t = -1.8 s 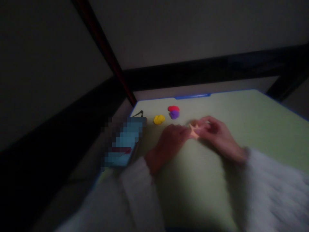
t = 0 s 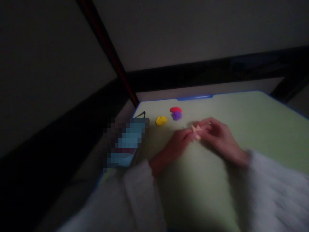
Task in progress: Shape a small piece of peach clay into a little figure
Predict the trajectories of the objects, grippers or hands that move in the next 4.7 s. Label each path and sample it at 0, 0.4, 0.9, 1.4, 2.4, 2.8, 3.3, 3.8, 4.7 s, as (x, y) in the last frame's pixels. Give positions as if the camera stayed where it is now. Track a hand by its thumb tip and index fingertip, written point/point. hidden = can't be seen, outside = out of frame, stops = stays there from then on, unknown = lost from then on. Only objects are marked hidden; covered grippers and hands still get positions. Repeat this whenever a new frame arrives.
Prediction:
left hand: (196, 134)/(194, 143) (189, 127)/(191, 139) (193, 132)/(191, 141) (194, 129)/(193, 143) (197, 134)/(196, 131) (195, 133)/(196, 130) (193, 130)/(194, 128) (193, 130)/(193, 133) (195, 131)/(195, 132)
right hand: (194, 133)/(199, 127) (197, 128)/(203, 124) (196, 132)/(200, 125) (197, 130)/(201, 123) (199, 127)/(202, 121) (199, 128)/(201, 121) (200, 127)/(203, 121) stops

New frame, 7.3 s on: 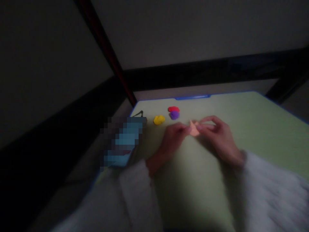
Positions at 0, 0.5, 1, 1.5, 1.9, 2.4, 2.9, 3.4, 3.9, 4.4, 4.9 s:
peach clay figure: (194, 129) (194, 129) (195, 131) (196, 131) (196, 131) (196, 134) (197, 134) (197, 134) (197, 134) (196, 129) (199, 137)
left hand: (192, 128)/(191, 135) (191, 127)/(189, 134) (193, 129)/(189, 137) (191, 128)/(191, 132) (194, 132)/(192, 135) (194, 131)/(193, 137) (192, 130)/(193, 135) (190, 126)/(191, 133) (193, 129)/(193, 137) (193, 128)/(193, 133) (199, 140)/(194, 144)
right hand: (196, 126)/(201, 122) (196, 125)/(198, 128) (195, 127)/(195, 134) (197, 135)/(196, 130) (197, 134)/(196, 130) (197, 132)/(196, 120) (199, 132)/(202, 119) (199, 131)/(203, 120) (198, 132)/(201, 119) (199, 132)/(200, 119) (201, 140)/(196, 125)

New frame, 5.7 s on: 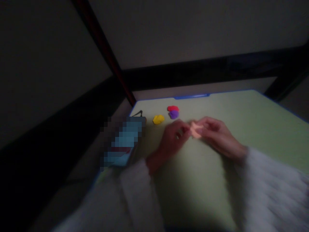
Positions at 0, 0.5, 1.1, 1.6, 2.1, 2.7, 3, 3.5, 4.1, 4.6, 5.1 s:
peach clay figure: (195, 130) (195, 131) (195, 129) (196, 129) (195, 128) (194, 129) (194, 130) (196, 124) (194, 128) (194, 126) (193, 126)
left hand: (192, 133)/(191, 132) (193, 136)/(190, 136) (192, 134)/(188, 136) (191, 129)/(190, 137) (190, 128)/(189, 136) (189, 134)/(187, 135) (188, 134)/(186, 138) (187, 131)/(188, 130) (191, 126)/(189, 130) (192, 129)/(191, 128) (193, 132)/(192, 126)
right hand: (197, 131)/(198, 126) (197, 131)/(198, 128) (197, 130)/(198, 127) (198, 129)/(198, 126) (198, 128)/(198, 126) (194, 130)/(196, 127) (193, 130)/(196, 130) (199, 125)/(202, 123) (196, 128)/(197, 125) (196, 132)/(195, 121) (195, 132)/(197, 118)

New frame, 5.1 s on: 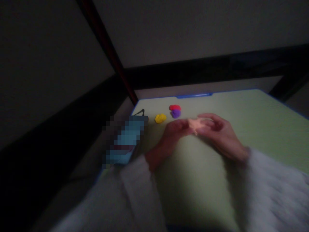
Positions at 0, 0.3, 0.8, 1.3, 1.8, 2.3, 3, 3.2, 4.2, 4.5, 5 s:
left hand: (194, 131)/(194, 126) (193, 128)/(190, 126) (194, 129)/(192, 129) (193, 128)/(191, 130) (194, 129)/(191, 131) (193, 129)/(192, 132) (192, 127)/(190, 130) (190, 125)/(188, 127) (189, 125)/(190, 129) (193, 129)/(193, 129) (193, 134)/(191, 130)
right hand: (196, 132)/(199, 118) (194, 134)/(197, 119) (195, 131)/(195, 125) (197, 128)/(198, 128) (197, 128)/(201, 134) (196, 134)/(199, 134) (199, 128)/(199, 131) (194, 133)/(196, 130) stops

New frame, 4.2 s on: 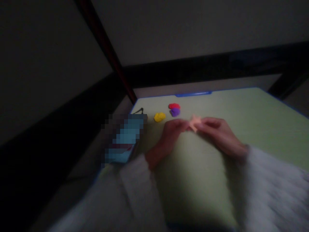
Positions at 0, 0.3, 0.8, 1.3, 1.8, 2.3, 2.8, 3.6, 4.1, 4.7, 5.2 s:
left hand: (189, 123)/(190, 127) (193, 127)/(193, 127) (193, 132)/(191, 128) (190, 131)/(192, 129) (194, 126)/(191, 131) (192, 123)/(193, 128) (193, 125)/(193, 128) (194, 127)/(194, 128) (194, 127)/(193, 129) (192, 125)/(193, 129) (193, 130)/(194, 130)
right hand: (197, 126)/(196, 127) (197, 126)/(196, 127) (197, 127)/(196, 128) (197, 126)/(198, 129) (196, 125)/(196, 129) (197, 123)/(196, 128) (196, 126)/(195, 128) (196, 129)/(195, 125) (200, 124)/(200, 119) (201, 122)/(201, 118) (199, 125)/(199, 121)

